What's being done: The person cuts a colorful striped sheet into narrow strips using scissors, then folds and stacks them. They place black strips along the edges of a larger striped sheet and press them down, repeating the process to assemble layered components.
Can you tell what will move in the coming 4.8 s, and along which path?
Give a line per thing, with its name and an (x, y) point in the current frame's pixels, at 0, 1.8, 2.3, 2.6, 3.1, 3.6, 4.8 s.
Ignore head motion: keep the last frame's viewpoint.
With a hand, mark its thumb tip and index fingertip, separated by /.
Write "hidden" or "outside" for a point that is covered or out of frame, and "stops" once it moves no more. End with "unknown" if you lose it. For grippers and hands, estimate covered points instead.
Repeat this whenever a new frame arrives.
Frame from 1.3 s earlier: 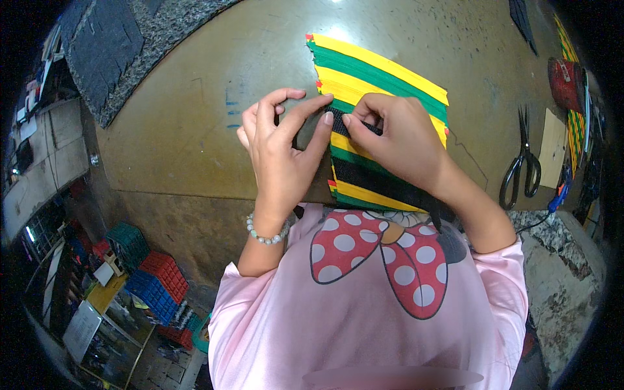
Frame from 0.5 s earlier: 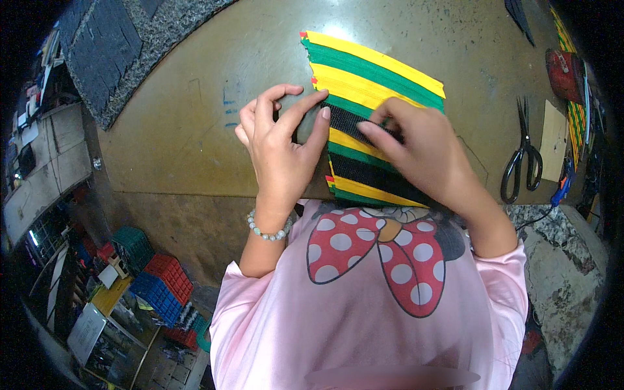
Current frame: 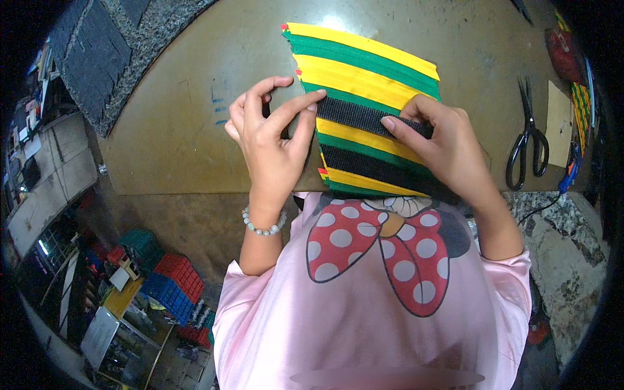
left hand: (310, 111)/(318, 97) (368, 147)/(372, 103) (368, 152)/(386, 118) (380, 159)/(396, 115) unknown
right hand: (391, 121)/(410, 124) (404, 135)/(422, 142) (404, 136)/(421, 138) (409, 136)/(425, 136) (424, 140)/(436, 141) (425, 143)/(431, 141) (434, 145)/(447, 148)

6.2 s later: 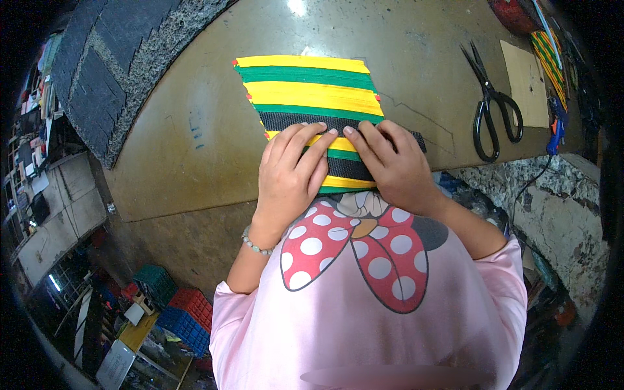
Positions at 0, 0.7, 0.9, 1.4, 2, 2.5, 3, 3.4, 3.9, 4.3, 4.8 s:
yellow and green striped sheet: (320, 122) (320, 133) (320, 133) (314, 133) (317, 134) (318, 135) (315, 137) stops
black webbing strip: (343, 127) (339, 152) stops
black webbing strip: hidden outside outside (355, 158) (305, 103) (309, 110) stops
left hand: (321, 157)/(332, 134) (325, 170)/(338, 142) (324, 184)/(337, 161) (320, 164)/(308, 130) (245, 105)/(245, 107) (254, 110)/(248, 112) (253, 110)/(248, 114) (252, 112)/(242, 108) (270, 132)/(275, 109) (271, 137)/(273, 108) (299, 143)/(294, 104)
right hand: (368, 160)/(354, 128) outside outside (355, 159)/(336, 149) (306, 108)/(329, 115) (310, 109)/(328, 116) (309, 110)/(327, 115) (308, 112)/(328, 114) (307, 115)/(325, 114) (307, 114)/(326, 114) (329, 111)/(352, 109)

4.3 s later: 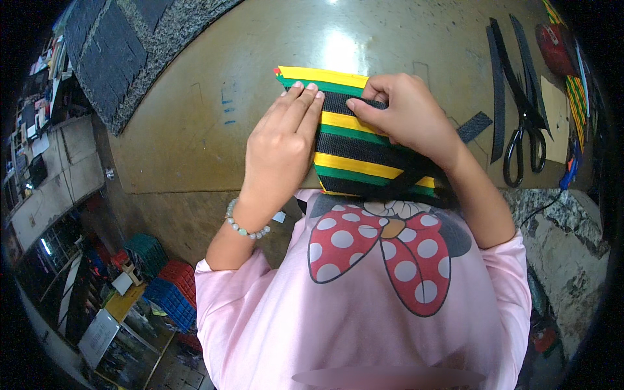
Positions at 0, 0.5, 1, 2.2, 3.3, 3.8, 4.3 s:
yellow and green striped sheet: (353, 135) (352, 135) (352, 135) (361, 133) (375, 139) (346, 181) (322, 71)
black webbing strip: (369, 152) (369, 152) (369, 152) (369, 152) (369, 152) (327, 167) (296, 87)
black webbing strip: (353, 105) (357, 106) (359, 107) (371, 110) (386, 111) (349, 158) (286, 139)
black webbing strip: (421, 168) (421, 168) (421, 168) (421, 168) (421, 168) (436, 154) (527, 113)
left hand: (310, 124)/(318, 94) (338, 135)/(340, 94) (338, 136)/(349, 99) (388, 153)/(393, 100) (383, 124)/(391, 85) (319, 157)/(315, 137) (268, 124)/(267, 121)
right hand: (353, 107)/(370, 111) (377, 109)/(397, 111) (379, 108)/(399, 109) (412, 117)/(429, 121) (424, 147)/(408, 119) (477, 146)/(481, 135) (556, 136)/(562, 129)

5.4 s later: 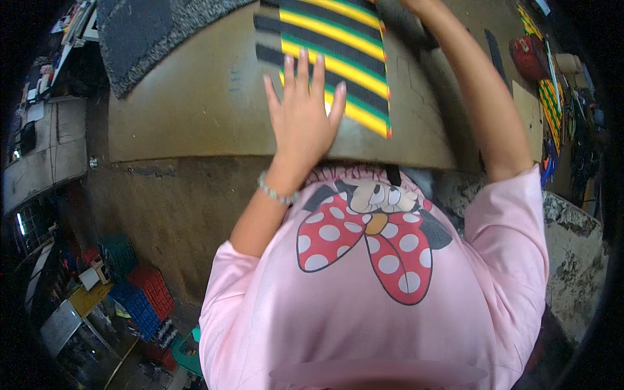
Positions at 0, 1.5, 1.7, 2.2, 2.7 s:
yellow and green striped sheet: (331, 44) (349, 47) stops
black webbing strip: (322, 43) (341, 59) stops
black webbing strip: (322, 78) (348, 93) stops
left hand: (339, 91)/(317, 61) (309, 101)/(303, 84) (315, 109)/(317, 93) (324, 114)/(323, 97) (325, 117)/(321, 98)
right hand: outside (362, 109)/(372, 115) (362, 112)/(373, 118) (359, 111)/(372, 119) (377, 116)/(387, 118)

